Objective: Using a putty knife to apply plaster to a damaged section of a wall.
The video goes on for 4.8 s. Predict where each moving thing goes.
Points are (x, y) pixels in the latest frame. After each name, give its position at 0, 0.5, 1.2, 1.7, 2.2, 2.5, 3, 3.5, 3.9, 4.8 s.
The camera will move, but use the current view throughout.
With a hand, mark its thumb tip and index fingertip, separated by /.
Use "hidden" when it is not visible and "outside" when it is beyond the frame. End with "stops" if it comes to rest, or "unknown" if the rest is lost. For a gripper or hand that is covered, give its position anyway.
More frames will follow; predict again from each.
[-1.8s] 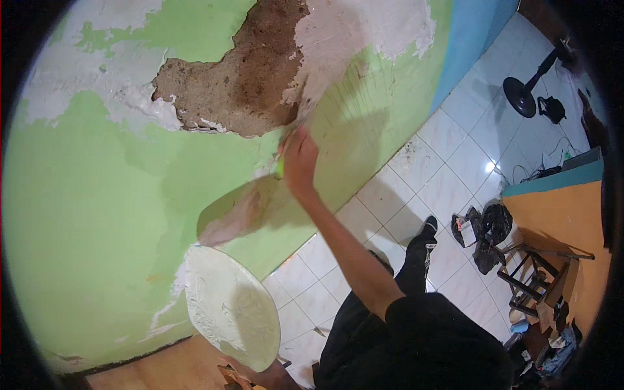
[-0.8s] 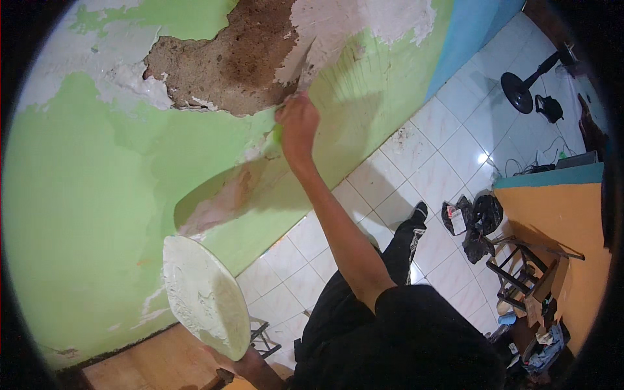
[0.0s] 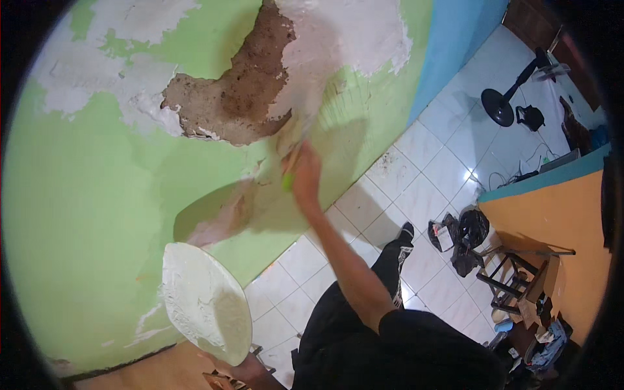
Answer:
white plate of plaster: (207, 303) (206, 296) (202, 282) (204, 281) (207, 291) (209, 286) (196, 282) (192, 276) (186, 275) (202, 264)
putty knife with green-tipped handle: (301, 142) (271, 155) (277, 123) (258, 159) (265, 154) (288, 132) (272, 138) (277, 156) (257, 162) (300, 124)
left hand: (213, 352)/(205, 341) (198, 349)/(199, 328) (194, 335)/(197, 316) (194, 331)/(197, 311) (226, 330)/(204, 327) (224, 325)/(203, 324) (199, 320)/(193, 314) (188, 318)/(186, 306) (193, 315)/(181, 311) (211, 295)/(197, 297)
right hand: (305, 142)/(289, 155) (282, 147)/(266, 166) (287, 113)/(269, 134) (266, 162)/(260, 178) (271, 156)/(265, 165) (283, 137)/(279, 146) (264, 142)/(265, 152) (273, 157)/(272, 164) (249, 167)/(253, 174) (301, 122)/(300, 134)

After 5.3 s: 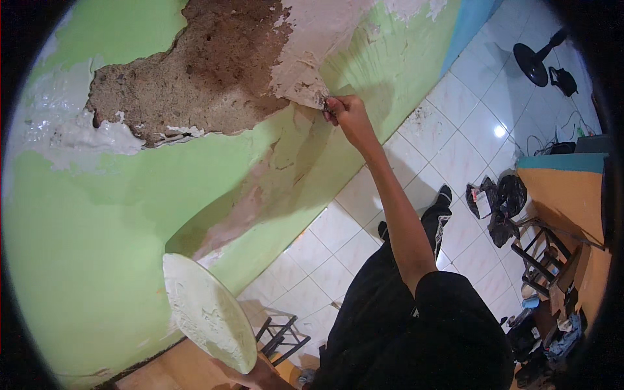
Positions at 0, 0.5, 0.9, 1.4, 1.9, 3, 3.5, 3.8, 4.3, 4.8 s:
white plate of plaster: (210, 312) (218, 322) (192, 340) (180, 336) (179, 337) (190, 339) (189, 340) (202, 347) (211, 357) (211, 361)
putty knife with green-tipped handle: (324, 102) (336, 106) (290, 163) (275, 153) (305, 141) (281, 191) (247, 344) (215, 384) (234, 379) (237, 378)
left hand: (217, 361)/(213, 346) (237, 363)/(227, 352) (212, 383)/(196, 371) (183, 382)/(180, 362) (190, 381)/(178, 365) (187, 385)/(188, 362) (182, 376)/(184, 355) (191, 373)/(194, 353) (195, 373)/(202, 351) (197, 378)/(203, 351)
right hand: (329, 101)/(331, 119) (343, 104)/(323, 130) (302, 146)/(279, 182) (283, 141)/(262, 183) (309, 134)/(292, 175) (278, 184)/(267, 213) (245, 351)/(249, 336) outside/(196, 374) (248, 386)/(221, 370) (250, 385)/(222, 368)

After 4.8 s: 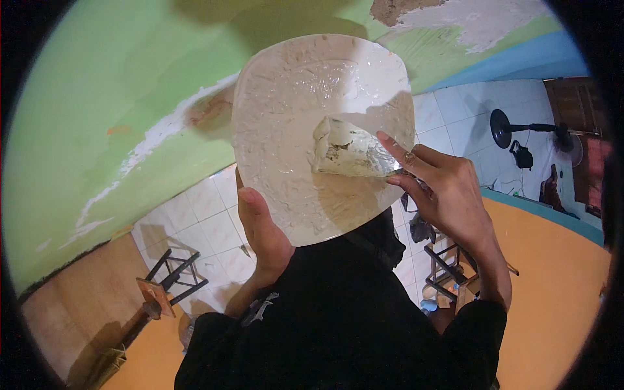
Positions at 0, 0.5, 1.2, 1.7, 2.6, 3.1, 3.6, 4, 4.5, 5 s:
white plate of plaster: (323, 139) (344, 140) (388, 158) (422, 148) (375, 103) (341, 124) (317, 126) (295, 129) (281, 132) (284, 126)
putty knife with green-tipped handle: (392, 161) (387, 162) (408, 167) (440, 160) (461, 65) (408, 40) (405, 39) (388, 43) (395, 38) (380, 32)
left hand: (242, 192)/(255, 147) (275, 191)/(275, 147) (315, 201)/(323, 158) (360, 184)/(354, 141) (344, 114)/(339, 103) (304, 116)/(308, 115) unknown
right hand: (397, 183)/(383, 135) (392, 186)/(381, 137) (409, 190)/(404, 138) (436, 187)/(443, 136) (465, 68)/(462, 73) (411, 42)/(403, 45) (409, 40)/(395, 43) (396, 43)/(381, 48) (398, 38)/(381, 41) (388, 34)/(372, 41)

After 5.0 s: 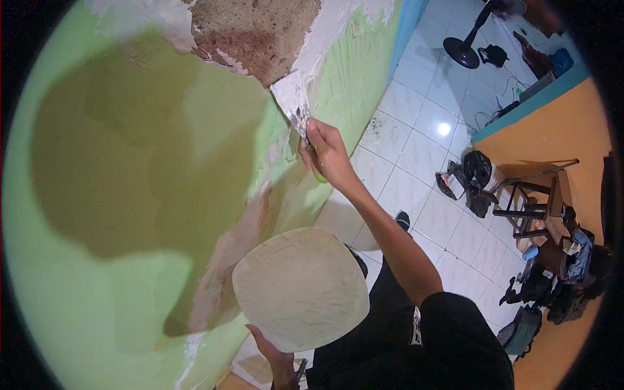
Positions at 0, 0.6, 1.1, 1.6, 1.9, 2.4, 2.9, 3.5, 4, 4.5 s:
white plate of plaster: (300, 289) (299, 272) (295, 268) (292, 264) (289, 262) (291, 283) (290, 296) (292, 296) (352, 310) (388, 322)
putty knife with green-tipped handle: (302, 127) (308, 121) (337, 119) (300, 100) (294, 98) (308, 123) (306, 119) (389, 243) (477, 317) (470, 340)
left hand: (246, 325)/(259, 303) (242, 308)/(255, 287) unknown
right hand: (311, 122)/(305, 146) (313, 117)/(309, 130) (333, 126)/(325, 129) (302, 94)/(302, 121) (295, 93)/(297, 122) (310, 116)/(309, 144) (310, 116)/(309, 111) (376, 255)/(386, 215) (482, 327)/(484, 312) (471, 355)/(479, 337)

